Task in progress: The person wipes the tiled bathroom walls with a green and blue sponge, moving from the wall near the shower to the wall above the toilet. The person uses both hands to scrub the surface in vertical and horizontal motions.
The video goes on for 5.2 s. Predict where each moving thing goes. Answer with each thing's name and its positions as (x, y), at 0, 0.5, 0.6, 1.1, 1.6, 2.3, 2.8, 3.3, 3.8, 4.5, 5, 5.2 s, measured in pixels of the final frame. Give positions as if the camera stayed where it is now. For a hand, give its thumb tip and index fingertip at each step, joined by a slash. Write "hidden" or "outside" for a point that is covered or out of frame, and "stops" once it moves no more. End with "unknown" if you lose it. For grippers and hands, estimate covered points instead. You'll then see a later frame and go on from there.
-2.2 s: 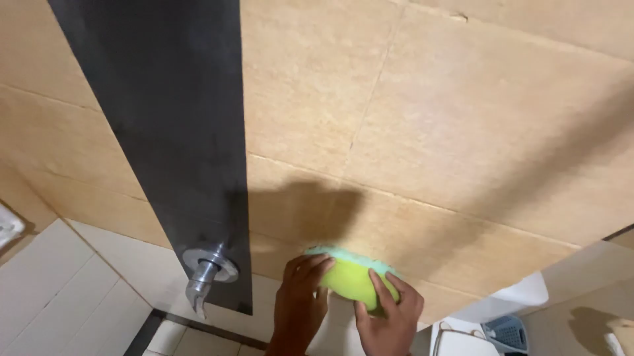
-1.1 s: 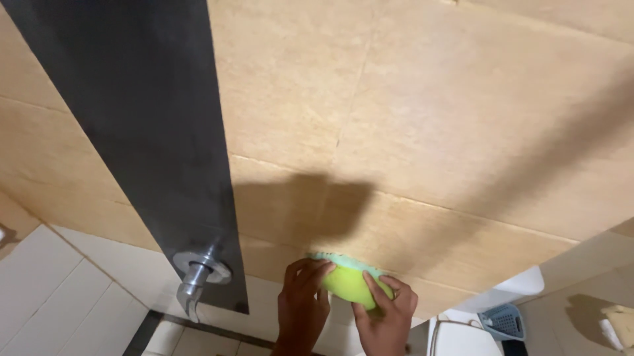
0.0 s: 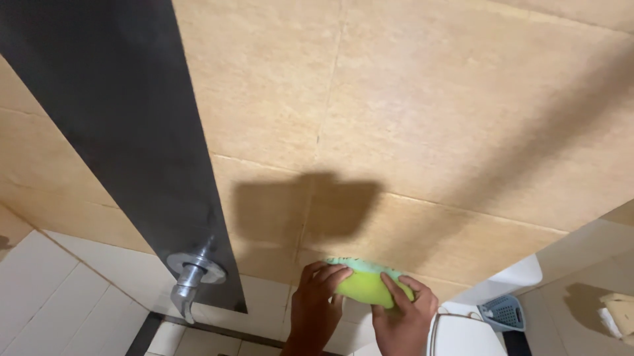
green and blue sponge: (369, 283) (380, 282) (379, 281) (382, 281) (380, 288) (396, 283) (394, 286) (404, 285) (412, 285) (410, 291) (404, 296) (414, 294)
left hand: (342, 289)/(347, 270) (350, 289)/(356, 269) (351, 290)/(357, 270) (353, 289)/(359, 269) (349, 295)/(358, 276) (367, 294)/(376, 272) (363, 290)/(375, 271) (371, 292)/(385, 272) (375, 294)/(391, 271) (373, 293)/(388, 277) (373, 302)/(388, 282) (377, 299)/(391, 279)
right hand: (376, 305)/(383, 276) (386, 304)/(396, 275) (385, 302)/(394, 274) (389, 300)/(399, 274) (385, 307)/(398, 283) (399, 307)/(417, 282) (397, 304)/(410, 280) (412, 306)/(424, 280) (416, 306)/(434, 282) (413, 311)/(428, 286) (407, 317)/(423, 292) (414, 315)/(433, 290)

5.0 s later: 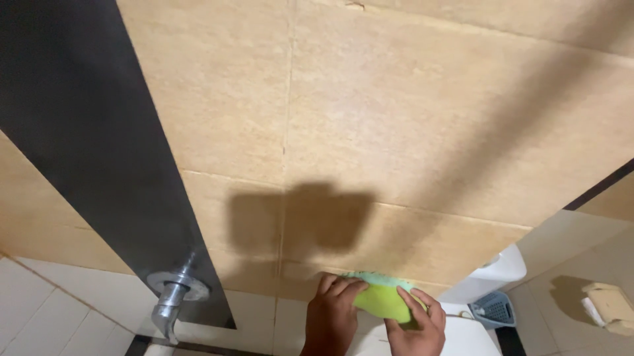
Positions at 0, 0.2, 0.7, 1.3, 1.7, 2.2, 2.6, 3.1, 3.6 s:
green and blue sponge: (381, 297) (391, 294) (379, 299) (377, 300) (385, 296) (374, 304) (394, 306) (369, 316) (358, 344)
left hand: (351, 306)/(364, 284) (354, 302)/(367, 281) (347, 307)/(359, 288) (343, 301)/(352, 286) (353, 311)/(362, 285) (347, 316)/(355, 293) (360, 312)/(370, 294) (338, 336)/(342, 312) outside/(337, 340)
right hand: (387, 316)/(400, 290) (392, 314)/(409, 288) (386, 315)/(397, 291) (380, 321)/(390, 293) (392, 318)/(406, 290) (385, 329)/(394, 299) (398, 325)/(409, 301) (376, 340)/(385, 313) outside/(374, 334)

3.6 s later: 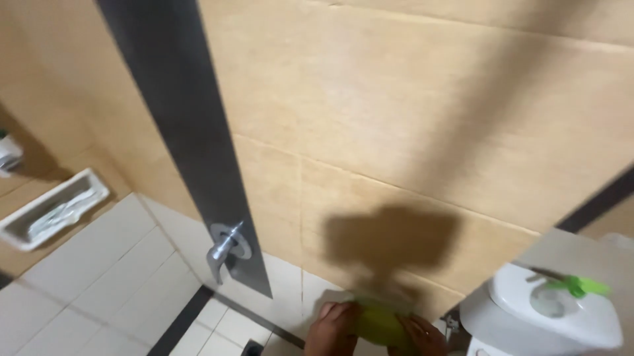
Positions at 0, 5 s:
green and blue sponge: (381, 320) (460, 241)
right hand: (392, 343)/(400, 318) (472, 248)/(464, 234)

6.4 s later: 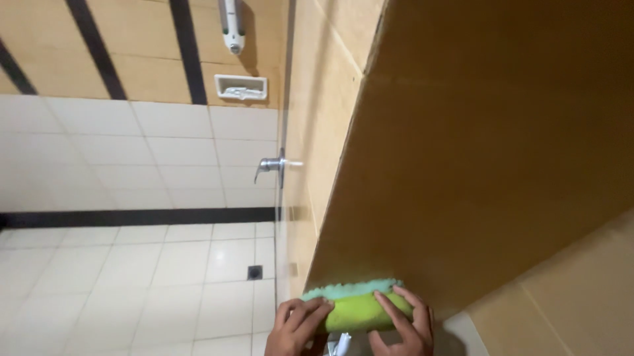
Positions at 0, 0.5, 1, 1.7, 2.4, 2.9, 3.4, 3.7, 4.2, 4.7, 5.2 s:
green and blue sponge: (357, 307) (363, 267) (345, 297) (334, 312) (330, 314) (370, 242) (350, 253) (385, 168) (363, 227) (440, 198) (500, 184)
left hand: (322, 331)/(330, 304) (325, 298)/(331, 266) (312, 326)/(323, 294) (304, 330)/(311, 308) (304, 329)/(311, 314) (324, 275)/(331, 254) (311, 287)/(323, 248) (314, 214)/(339, 168) (319, 262)/(329, 221) (382, 232)/(403, 196) (431, 226)/(462, 185)
right hand: (376, 328)/(378, 294) (383, 293)/(392, 257) (366, 320)/(368, 284) (352, 330)/(349, 301) (347, 333)/(343, 307) (389, 272)/(412, 244) (380, 284)/(388, 241) (421, 218)/(442, 172) (410, 261)/(400, 218) (467, 233)/(476, 185) (515, 229)/(541, 176)

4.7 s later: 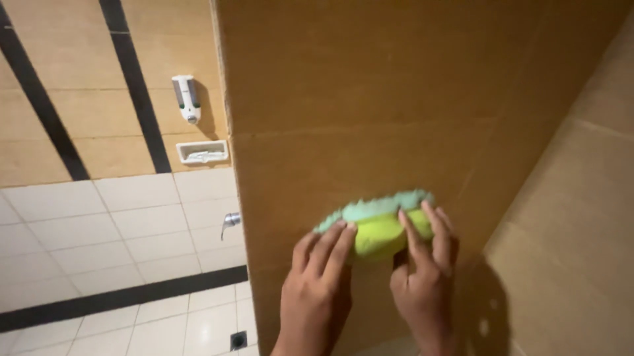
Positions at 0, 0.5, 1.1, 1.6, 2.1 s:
green and blue sponge: (379, 226) (416, 209) (402, 267) (391, 291) (392, 300)
left hand: (342, 260)/(350, 227) (376, 248)/(388, 213) (372, 294)/(383, 267) (364, 316)/(371, 296) (363, 330)/(371, 308)
right hand: (408, 252)/(402, 213) (440, 243)/(441, 199) (418, 290)/(422, 255) (406, 311)/(410, 281) (409, 323)/(411, 291)

